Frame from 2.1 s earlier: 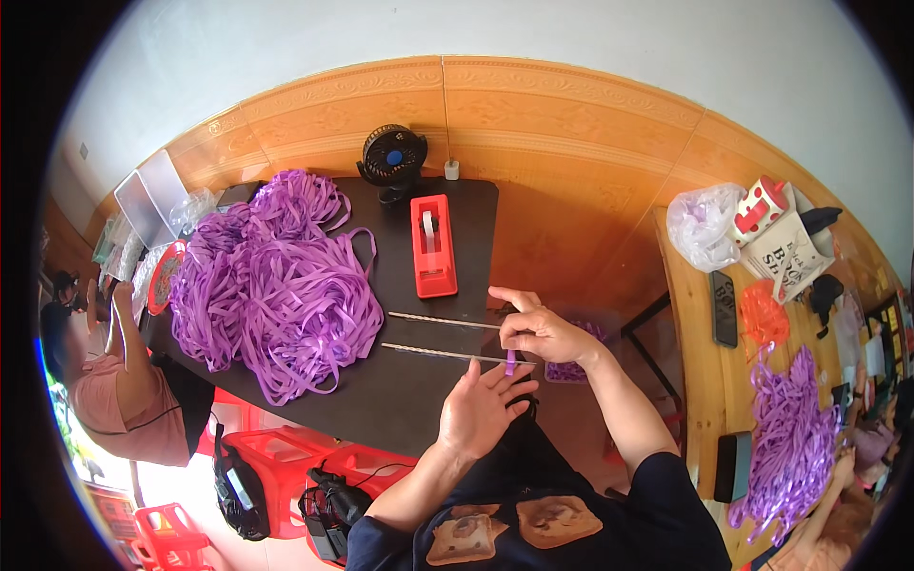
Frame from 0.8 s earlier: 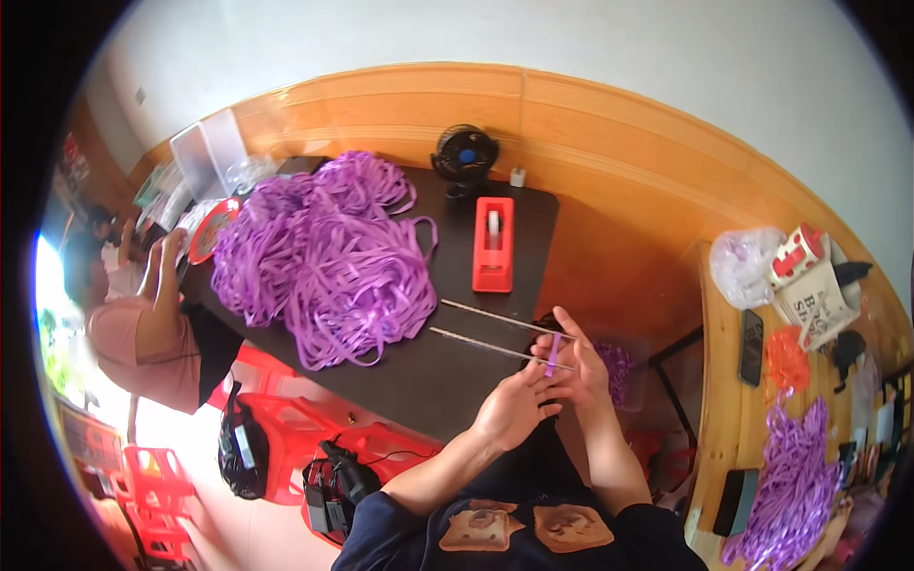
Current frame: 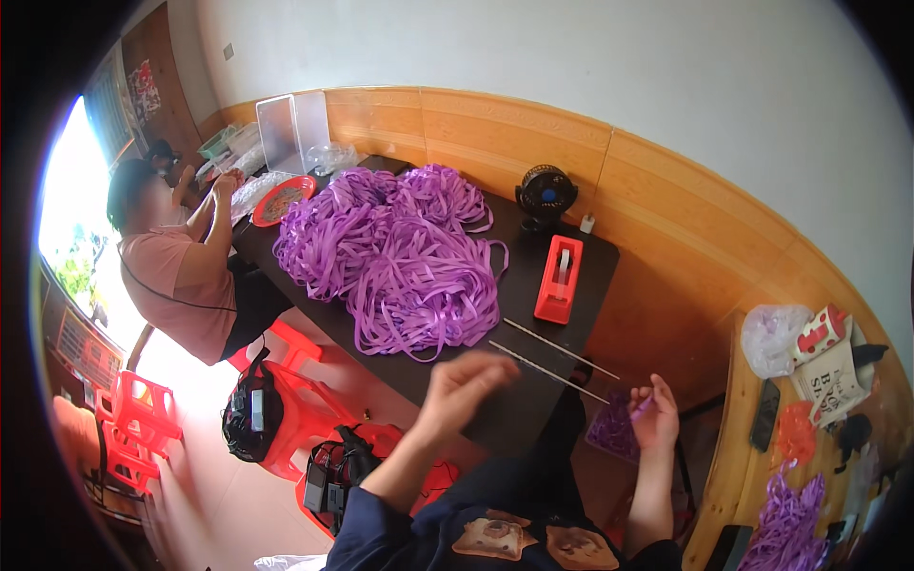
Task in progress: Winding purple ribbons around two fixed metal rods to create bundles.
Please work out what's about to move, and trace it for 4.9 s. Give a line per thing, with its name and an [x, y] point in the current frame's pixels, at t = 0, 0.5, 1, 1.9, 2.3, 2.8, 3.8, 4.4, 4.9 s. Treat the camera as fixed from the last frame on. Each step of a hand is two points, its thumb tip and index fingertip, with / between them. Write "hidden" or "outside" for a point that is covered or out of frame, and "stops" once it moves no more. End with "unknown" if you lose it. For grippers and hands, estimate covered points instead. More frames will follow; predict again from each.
purple ribbon: hidden [478, 328] [552, 402] [612, 479] [627, 470] [627, 493] [591, 444] [634, 471] [622, 472]
purple ribbon loop: hidden hidden hidden hidden hidden hidden [442, 351] [448, 371] [448, 371]
left hand: [498, 372]/[511, 365] [517, 375]/[524, 372] [518, 394]/[528, 359] [439, 334]/[450, 300] [554, 468]/[579, 447] [562, 485]/[584, 473] [417, 290]/[424, 279] [601, 461]/[626, 429] [600, 466]/[602, 474]
right hand: [659, 388]/[655, 377] [601, 422]/[609, 400] [595, 437]/[592, 433] [698, 477]/[676, 470] [673, 489]/[641, 470] [729, 470]/[685, 469] [673, 447]/[644, 446] [683, 455]/[659, 450] [644, 460]/[650, 443]

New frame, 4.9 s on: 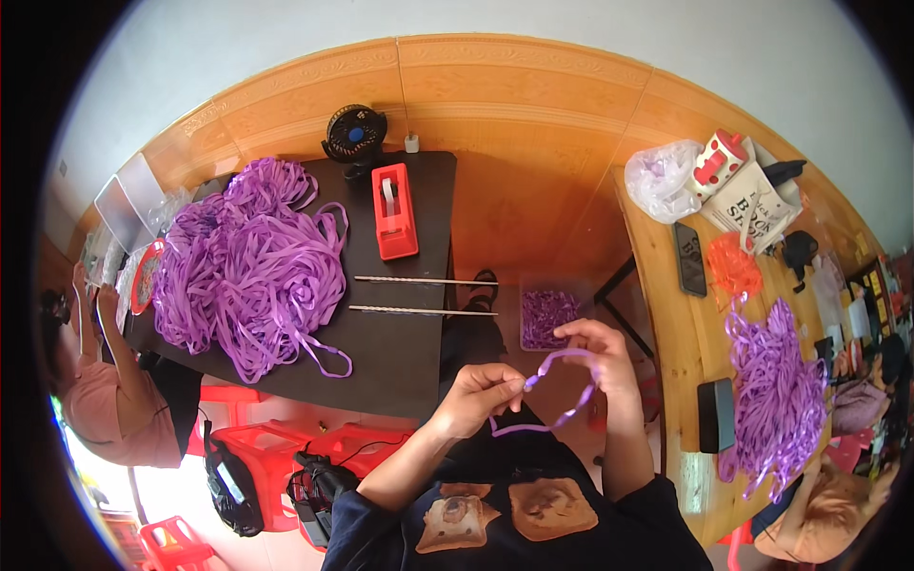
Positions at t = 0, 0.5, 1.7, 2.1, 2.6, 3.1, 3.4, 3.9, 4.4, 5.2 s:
purple ribbon: [550, 378] [516, 391] [480, 291] [476, 320] [472, 352] [465, 356] [467, 368] [474, 366] [478, 348] [475, 344]
left hand: [518, 383]/[526, 390] [511, 383]/[524, 382] [479, 313]/[485, 302] [478, 348]/[488, 343] [472, 432]/[482, 427] [455, 424]/[466, 410] [458, 443]/[467, 428] [476, 409]/[477, 406] [480, 361]/[477, 357] [469, 371]/[479, 369]
right hand: [571, 355]/[568, 335] [533, 383]/[527, 369] [488, 268]/[483, 260] [473, 316]/[474, 312] [466, 394]/[471, 393] [464, 435]/[464, 426] [462, 454]/[461, 445] [465, 456]/[466, 450] [480, 461]/[476, 455] [517, 369]/[514, 359]

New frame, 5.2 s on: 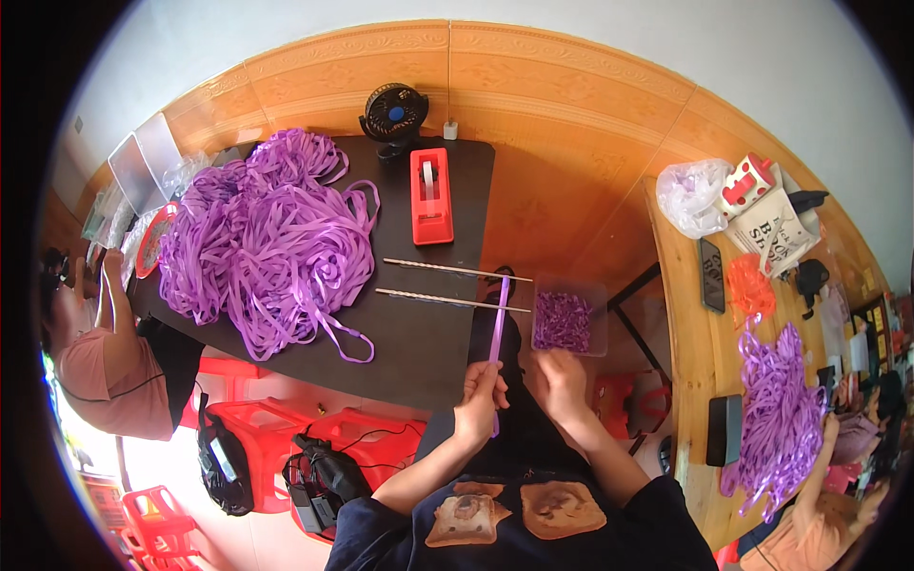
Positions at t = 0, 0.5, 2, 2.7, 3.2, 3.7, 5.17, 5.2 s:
purple ribbon: [498, 340] [501, 334] [505, 266] [506, 306] [502, 326] [501, 331] [503, 323] [502, 322]
left hand: [490, 367]/[500, 366] [491, 372]/[501, 371] [503, 304]/[506, 292] [508, 308]/[514, 304] [504, 361]/[513, 358] [502, 364]/[513, 361] [495, 388]/[494, 388] [495, 389]/[493, 390]
right hand: [537, 369]/[535, 359] [507, 343]/[501, 331] [511, 242]/[515, 244] [504, 321]/[505, 317] [534, 374]/[536, 373] [501, 408]/[498, 401] [503, 370]/[501, 368] [502, 368]/[502, 370]

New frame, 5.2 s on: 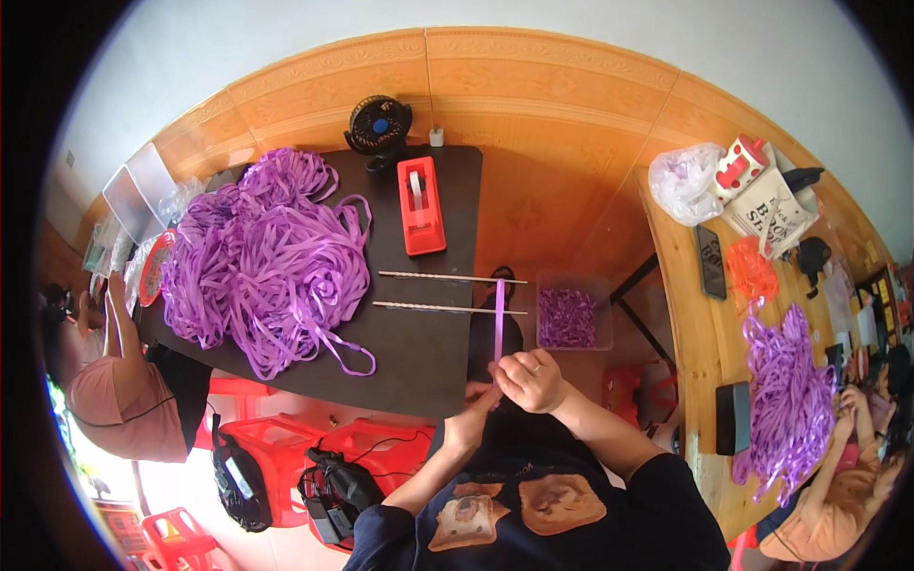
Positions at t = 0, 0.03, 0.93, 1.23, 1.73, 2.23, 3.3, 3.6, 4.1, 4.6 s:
purple ribbon: [498, 325] [498, 325] [501, 277] [502, 291] [494, 305] [492, 299] [497, 299] [498, 299] [502, 300] [501, 315]
left hand: [497, 390]/[495, 391] [497, 391]/[495, 392] [511, 344]/[514, 336] [500, 309]/[493, 292] [498, 309]/[505, 296] [491, 316]/[499, 301] [465, 314]/[503, 308] [455, 303]/[509, 308] [456, 299]/[509, 312] [459, 297]/[516, 308]
right hand: [502, 373]/[499, 371] [501, 371]/[500, 373] [497, 250]/[505, 254] [497, 275]/[503, 281] [516, 315]/[507, 307] [502, 326]/[494, 321] [497, 323]/[495, 330] [531, 314]/[526, 319] [438, 207]/[438, 217] [419, 215]/[418, 221]

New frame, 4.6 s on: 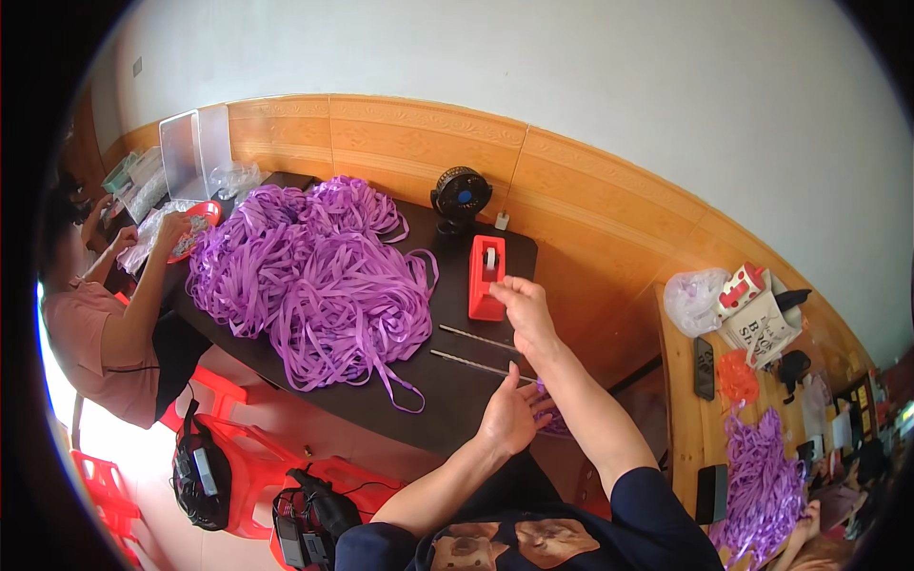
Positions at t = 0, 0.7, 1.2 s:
right hand: [494, 287]/[491, 291] [503, 319]/[505, 322] [549, 369]/[553, 380]

